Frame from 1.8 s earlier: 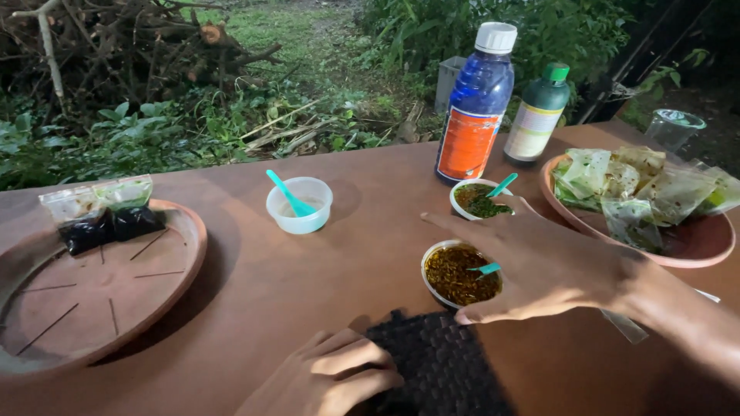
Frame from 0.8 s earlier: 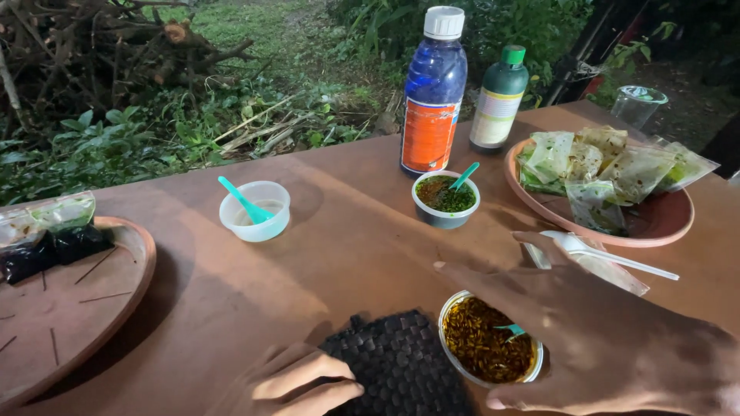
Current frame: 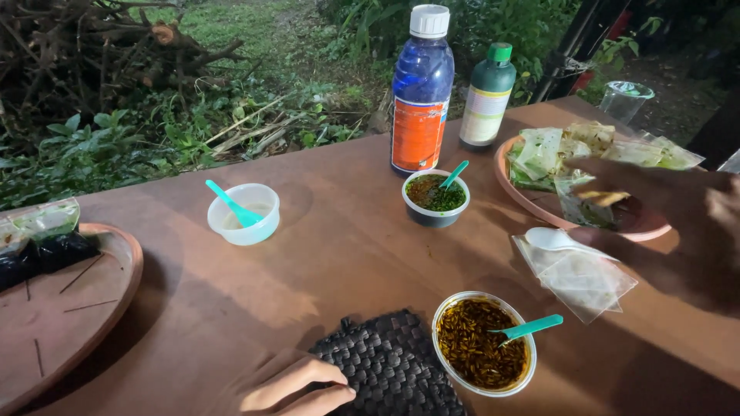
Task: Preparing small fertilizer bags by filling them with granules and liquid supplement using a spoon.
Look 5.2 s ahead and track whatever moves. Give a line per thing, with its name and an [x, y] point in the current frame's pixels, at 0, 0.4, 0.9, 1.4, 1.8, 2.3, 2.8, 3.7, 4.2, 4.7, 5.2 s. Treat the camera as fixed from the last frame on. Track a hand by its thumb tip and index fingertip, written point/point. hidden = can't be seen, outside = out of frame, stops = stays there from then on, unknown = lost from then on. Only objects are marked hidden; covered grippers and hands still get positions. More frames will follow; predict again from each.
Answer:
small clear empty zip bag: hidden hidden [573, 280] [585, 284] [565, 251] [542, 206] [429, 236] [341, 326] [329, 320] [326, 324] [336, 320]
left hand: [319, 386]/[350, 388] [327, 382]/[350, 391] [332, 393]/[352, 393] [325, 389]/[353, 392] [323, 390]/[351, 394] [323, 390]/[351, 388] [318, 362]/[304, 321] [304, 378]/[305, 349] [308, 334]/[256, 268] [306, 344]/[252, 281] [308, 342]/[285, 301]
right hand: [577, 235]/[571, 161] [579, 279]/[555, 262] [574, 278]/[564, 269] [572, 256]/[573, 268] [578, 228]/[571, 236] [563, 191]/[560, 186] [438, 228]/[430, 223] [350, 301]/[352, 299] [370, 282]/[347, 283] [398, 189]/[417, 226] [390, 232]/[388, 223]

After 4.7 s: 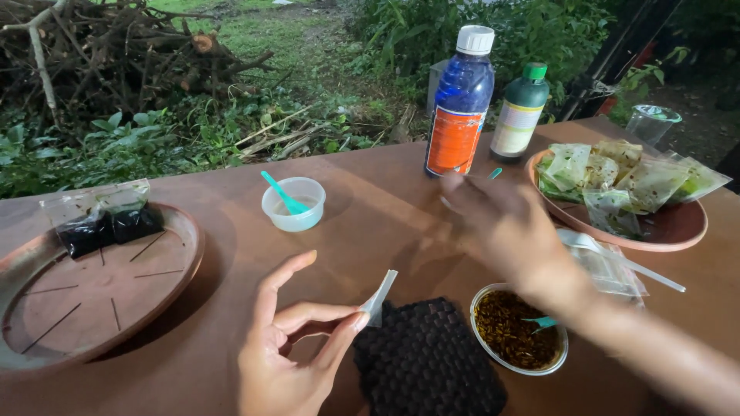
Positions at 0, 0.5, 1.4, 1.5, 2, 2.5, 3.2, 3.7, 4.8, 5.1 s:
small clear empty zip bag: [378, 298] [387, 296] [390, 288] [397, 291] [386, 297] [371, 284] [376, 301] [361, 312] [386, 310] [395, 307]
left hand: [360, 314]/[316, 256] [361, 313]/[342, 276] [380, 327]/[348, 294] [386, 332]/[355, 291] [380, 330]/[363, 299] [387, 333]/[347, 278] [375, 327]/[334, 272] [368, 333]/[352, 284] [369, 335]/[351, 273] [371, 332]/[342, 253]
right hand: [446, 185]/[461, 219] [444, 218]/[441, 211] [382, 326]/[388, 336] [374, 328]/[387, 348] [389, 318]/[378, 328] [391, 331]/[383, 330] [387, 335]/[397, 331] [388, 328]/[386, 323] [422, 297]/[406, 299] [426, 286]/[414, 289]

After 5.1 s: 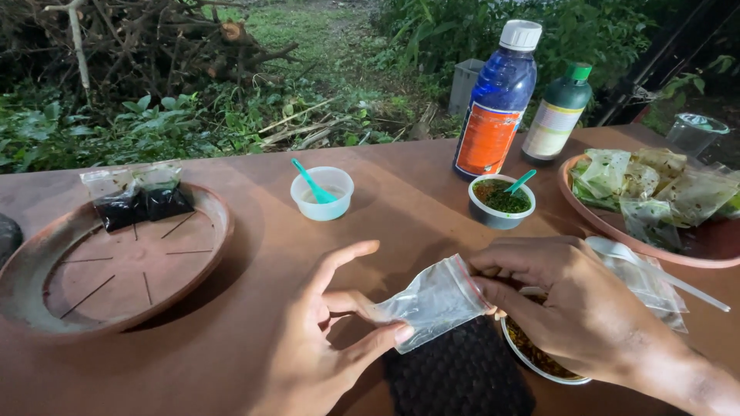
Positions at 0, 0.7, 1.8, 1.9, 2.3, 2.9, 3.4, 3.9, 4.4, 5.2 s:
small clear empty zip bag: [434, 303] [440, 299] [439, 288] [441, 293] [435, 297] [437, 295] [439, 299] [446, 309] [446, 299] [449, 307]
left hand: [409, 326]/[381, 245] [389, 305]/[359, 233] [382, 296]/[357, 233] [378, 293]/[354, 235] [375, 303]/[340, 225] [368, 288]/[336, 222] [389, 308]/[343, 223] [384, 308]/[349, 223] [404, 319]/[350, 231] [390, 307]/[348, 229]
right hand: [467, 284]/[452, 286] [477, 283]/[459, 278] [483, 279]/[466, 271] [481, 281]/[466, 276] [477, 291]/[468, 281] [478, 287]/[466, 279] [481, 288]/[468, 287] [486, 290]/[480, 298] [486, 284]/[473, 290] [491, 290]/[489, 297]

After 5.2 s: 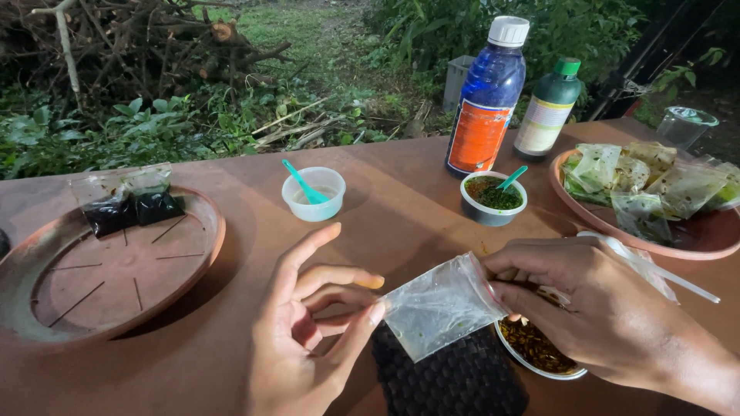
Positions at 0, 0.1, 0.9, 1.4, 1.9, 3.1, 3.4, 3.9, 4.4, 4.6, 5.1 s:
small clear empty zip bag: [442, 305] [443, 306] [447, 301] [443, 305] [440, 282] [410, 323] [414, 324] [403, 321] [406, 320] [405, 323] [427, 296]
left hand: [382, 307]/[338, 228] [382, 310]/[341, 224] [393, 317]/[362, 239] [385, 315]/[359, 229] [392, 310]/[328, 225] [448, 361]/[384, 274] [444, 353]/[384, 274] [446, 361]/[387, 266] [440, 337]/[400, 277] [443, 341]/[404, 274] [445, 315]/[418, 261]
right hand: [484, 287]/[482, 294] [489, 287]/[476, 285] [486, 281]/[470, 285] [479, 285]/[468, 287] [482, 283]/[477, 290] [429, 328]/[450, 353] [428, 325]/[449, 349] [425, 325]/[436, 344] [426, 320]/[430, 322] [428, 322]/[436, 324] [454, 337]/[441, 295]

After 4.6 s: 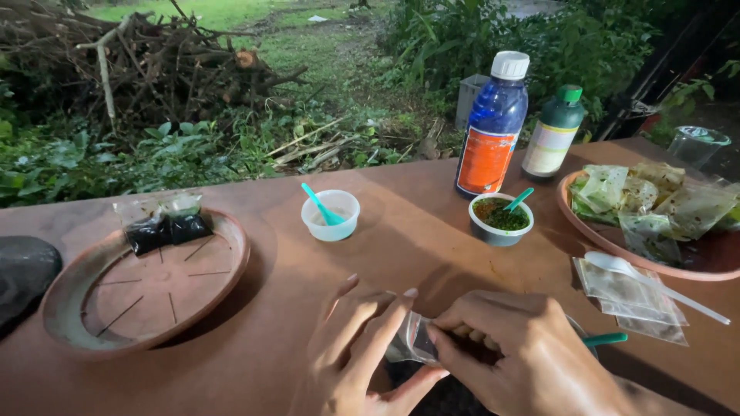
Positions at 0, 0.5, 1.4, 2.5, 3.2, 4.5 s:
small clear empty zip bag: [413, 339] [431, 314] [465, 303] [499, 276] [474, 290] [480, 274]
left hand: [447, 356]/[411, 294] [449, 332]/[423, 282] [496, 329]/[449, 266] [508, 295]/[480, 257] [458, 299]/[426, 242] [473, 302]/[421, 232]
right hand: [434, 339]/[441, 340] [454, 352]/[443, 313] [493, 337]/[463, 306] [526, 251]/[506, 273] [505, 276]/[498, 263] [515, 270]/[505, 277]

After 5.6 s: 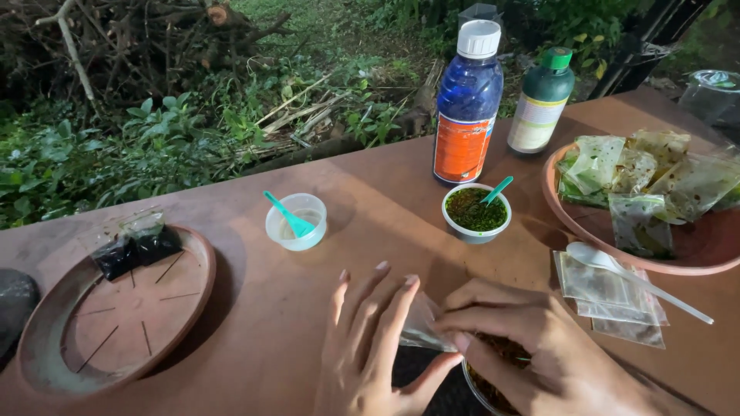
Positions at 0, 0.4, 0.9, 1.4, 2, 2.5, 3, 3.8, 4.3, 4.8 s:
small clear empty zip bag: [424, 325] [426, 334] [429, 345] [425, 329] [433, 335] [426, 331] [433, 326] [447, 344] [439, 355] [430, 350]
left hand: [459, 343]/[413, 283] [452, 344]/[418, 305] [438, 373]/[419, 316] [449, 380]/[442, 354] [412, 359]/[384, 272] [389, 320]/[359, 247] [451, 364]/[405, 287] [466, 361]/[442, 310] [457, 371]/[435, 318] [448, 366]/[425, 323]
right hand: [449, 338]/[433, 338] [445, 341]/[428, 335] [435, 363]/[438, 340] [446, 353]/[438, 320] [451, 342]/[435, 327] [471, 332]/[443, 314] [453, 325]/[443, 319] [450, 333]/[442, 323] [442, 338]/[438, 315] [438, 349]/[443, 311]

